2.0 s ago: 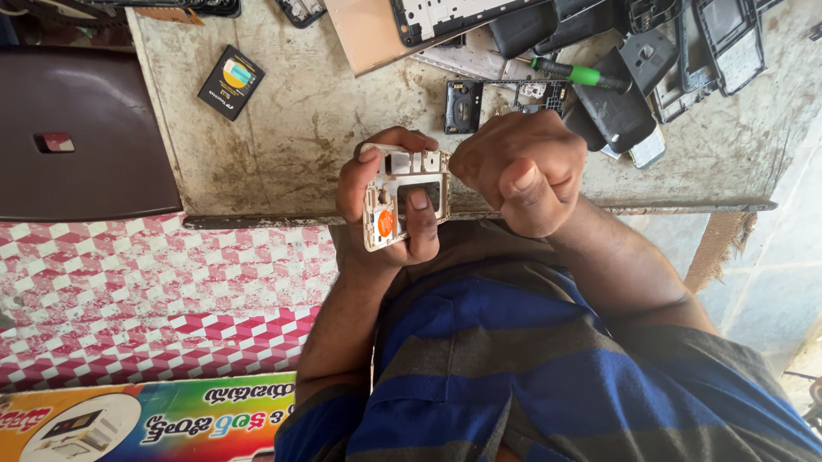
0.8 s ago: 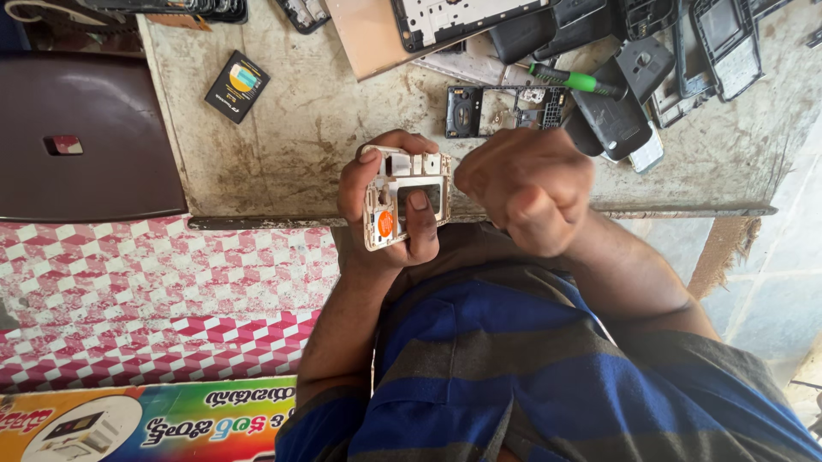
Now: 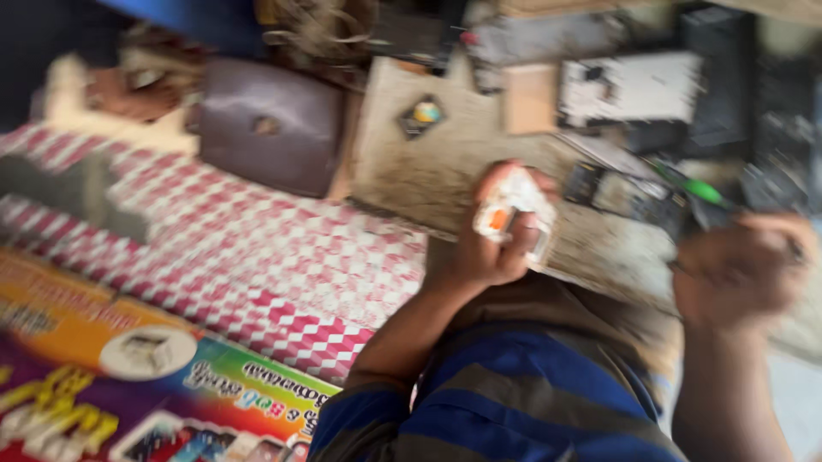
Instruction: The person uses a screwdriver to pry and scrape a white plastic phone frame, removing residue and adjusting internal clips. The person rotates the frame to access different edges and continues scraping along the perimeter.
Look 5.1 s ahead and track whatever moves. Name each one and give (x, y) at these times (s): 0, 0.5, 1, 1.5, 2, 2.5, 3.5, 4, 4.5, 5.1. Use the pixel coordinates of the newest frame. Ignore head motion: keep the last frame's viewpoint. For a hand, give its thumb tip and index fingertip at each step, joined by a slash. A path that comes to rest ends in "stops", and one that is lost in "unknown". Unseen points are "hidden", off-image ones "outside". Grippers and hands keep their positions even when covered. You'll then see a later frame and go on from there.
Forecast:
white plastic phone frame: (516, 216) (510, 201) (495, 195) (509, 198) (523, 198) (542, 205) (534, 211) (503, 208) (539, 216) (545, 223)
black and white screwdriver: (726, 267) (736, 245) (614, 192) (631, 193) (658, 185) (678, 181) (720, 215) (691, 213) (673, 210) (694, 210)
left hand: (532, 216)/(515, 158) (499, 200)/(496, 136) (467, 177)/(459, 118) (481, 181)/(468, 139) (473, 190)/(473, 161) (488, 216)/(482, 187) (439, 188)/(451, 172) (428, 146)/(442, 197) (516, 212)/(504, 193) (501, 207)/(504, 197)
right hand: (810, 263)/(762, 234) outside/(741, 261) (570, 226)/(578, 208) (587, 237)/(600, 215) (603, 237)/(636, 201) (619, 229)/(661, 207) (668, 250)/(682, 245) (637, 242)/(646, 235) (619, 236)/(629, 230) (617, 224)/(651, 226)

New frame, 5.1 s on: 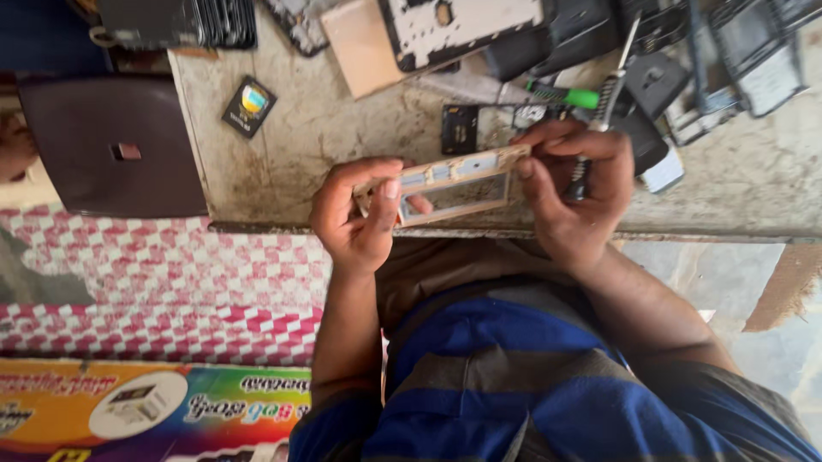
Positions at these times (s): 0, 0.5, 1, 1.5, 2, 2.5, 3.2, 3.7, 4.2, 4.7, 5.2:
white plastic phone frame: (443, 186) (435, 185) (453, 181) (447, 179) (451, 179) (453, 177) (459, 202) (443, 215) (443, 211) (447, 207) (450, 207)
black and white screwdriver: (600, 118) (606, 122) (604, 139) (600, 173) (616, 174) (604, 158) (587, 136) (575, 137) (558, 132) (547, 127) (546, 126)
left hand: (388, 185)/(390, 170) (403, 197)/(379, 178) (425, 231)/(402, 218) (442, 257)/(430, 256) (451, 253)/(437, 259) (451, 244)/(435, 239) (451, 229)/(436, 204) (436, 228)/(423, 201) (406, 213)/(415, 194) (402, 206)/(414, 186) (407, 210)/(416, 189)
right hand: (524, 159)/(559, 152) (528, 164)/(567, 154) (525, 188)/(565, 178) (476, 229)/(522, 197) (476, 224)/(518, 197) (479, 220)/(518, 186) (481, 215)/(512, 183) (478, 212)/(510, 180) (477, 209)/(505, 180) (490, 189)/(505, 175) (500, 186)/(509, 175)

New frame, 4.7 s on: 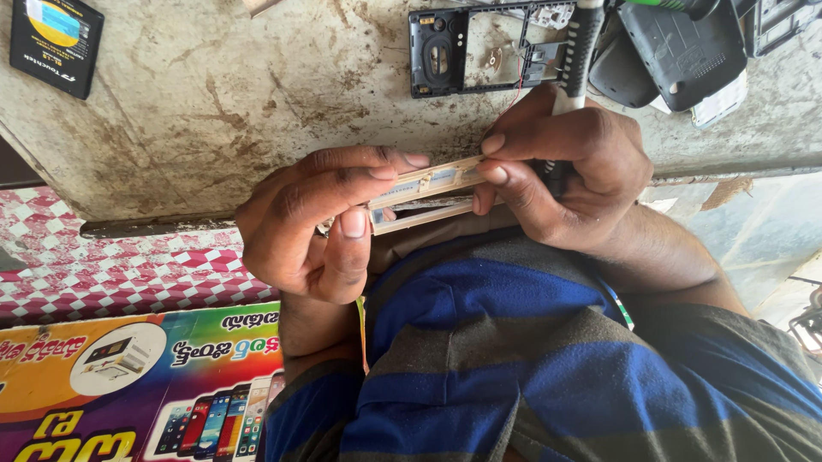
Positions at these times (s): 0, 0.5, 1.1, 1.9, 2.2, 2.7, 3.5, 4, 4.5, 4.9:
white plastic phone frame: (424, 194) (428, 193) (426, 197) (419, 205) (422, 207) (424, 207) (467, 262) (450, 242) (423, 217) (422, 216)
black and white screwdriver: (581, 58) (577, 54) (573, 44) (576, 40) (582, 32) (577, 30) (552, 63) (546, 85) (527, 66) (522, 59)
left hand: (355, 200)/(372, 166) (361, 210)/(376, 169) (294, 315)/(373, 148) (262, 358)/(355, 135) (256, 360)/(354, 140) (263, 361)/(355, 142) (378, 383)/(393, 284) (314, 271)/(339, 225) (316, 229)/(335, 188) (316, 226)/(334, 177)
right hand: (488, 159)/(510, 138) (501, 153)/(515, 136) (502, 147)/(525, 123) (507, 142)/(528, 122) (513, 137)/(537, 116) (515, 131)/(538, 116) (575, 138)/(565, 125) (625, 202)/(542, 145) (585, 162)/(533, 131) (578, 155)/(534, 127)

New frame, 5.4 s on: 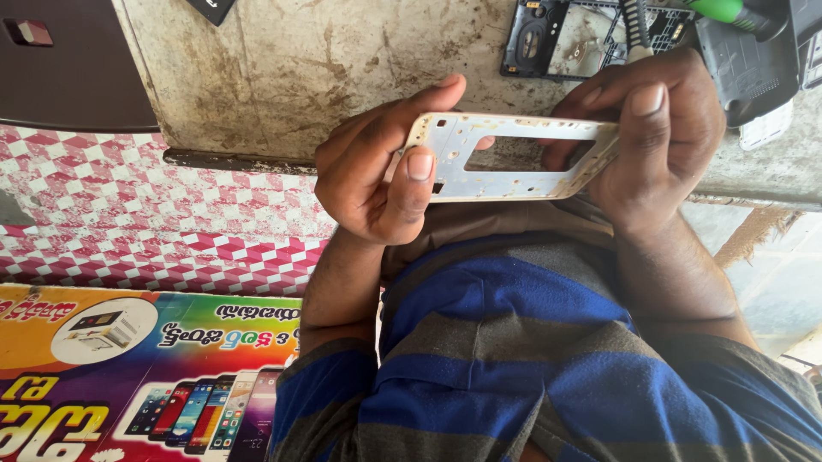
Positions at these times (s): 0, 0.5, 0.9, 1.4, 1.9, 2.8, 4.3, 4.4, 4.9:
white plastic phone frame: (511, 158) (504, 165) (497, 169) (497, 172) (475, 163) (437, 142) (438, 149) (452, 145) (478, 140)
black and white screwdriver: (636, 28) (626, 29) (616, 21) (618, 30) outside (545, 118) (558, 103) (564, 98) (556, 87)
left hand: (419, 154)/(435, 94) (436, 185)/(438, 84) (442, 212)/(446, 101) (441, 223)/(447, 112) (423, 170)/(438, 73) (348, 205)/(455, 36) (424, 101)/(468, 12) (450, 108)/(473, 3) (513, 130)/outside
right hand: (656, 93)/(613, 105) (622, 92)/(592, 102) (610, 96)/(586, 103) (606, 97)/(584, 97) (573, 105)/(563, 107) (550, 135)/(564, 117) (563, 118)/(562, 86) (558, 111)/(557, 81) (547, 117)/(579, 89)

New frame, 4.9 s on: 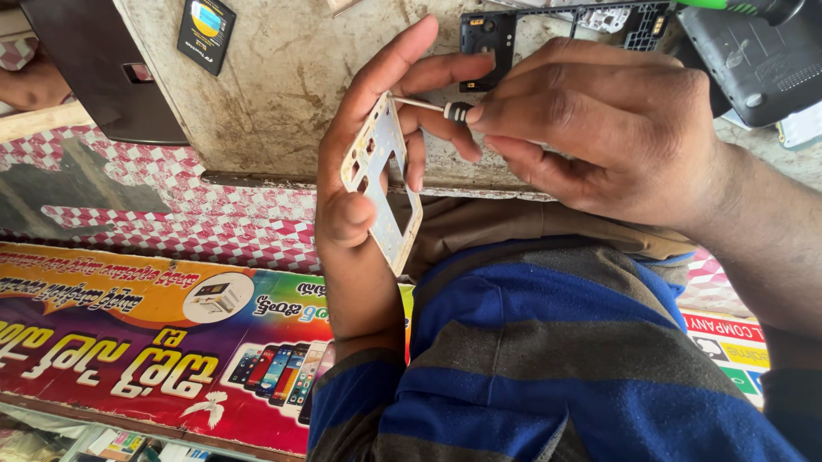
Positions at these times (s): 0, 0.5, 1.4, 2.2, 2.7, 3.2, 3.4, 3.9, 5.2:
black and white screwdriver: (473, 115) (490, 126) (472, 121) (487, 121) (486, 118) (476, 121) (479, 121) (488, 120) (476, 123)
left hand: (358, 191)/(418, 27) (359, 179)/(429, 39) (352, 175)/(435, 32) (370, 169)/(441, 45) (378, 177)/(442, 47) (376, 176)/(440, 48) (378, 179)/(440, 48) (372, 175)/(442, 48) (366, 176)/(437, 48)
right hand: (478, 143)/(490, 118) (485, 168)/(499, 114) (491, 160)/(485, 134) (492, 150)/(489, 131) (491, 155)/(496, 139) (493, 167)/(503, 124) (495, 157)/(503, 124) (492, 166)/(505, 128) (490, 171)/(499, 122)

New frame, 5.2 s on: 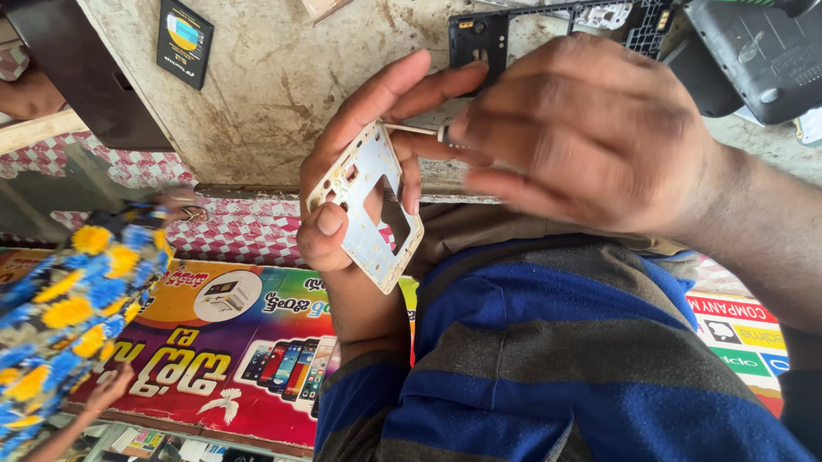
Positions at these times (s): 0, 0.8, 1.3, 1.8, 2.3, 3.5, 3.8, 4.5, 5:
white plastic phone frame: (367, 205) (375, 201) (380, 204) (380, 204) (385, 205) (388, 210) (390, 213) (390, 197) (388, 198)
black and white screwdriver: (452, 135) (452, 128) (454, 130) (471, 137) (473, 137) (454, 135) (458, 145) (451, 128) (456, 130)
left hand: (331, 206)/(411, 52) (351, 205)/(417, 56) (362, 206)/(430, 66) (360, 209)/(425, 65) (369, 217)/(428, 66) (367, 223)/(405, 64) (362, 229)/(385, 58) (344, 150)/(378, 94) (352, 184)/(382, 106)
right hand: (471, 183)/(474, 134) (483, 160)/(468, 147) (475, 160)/(473, 140) (479, 158)/(482, 117) (479, 161)/(468, 151) (475, 141)/(489, 117) (457, 148)/(470, 137) (481, 136)/(458, 124) (483, 136)/(465, 128)

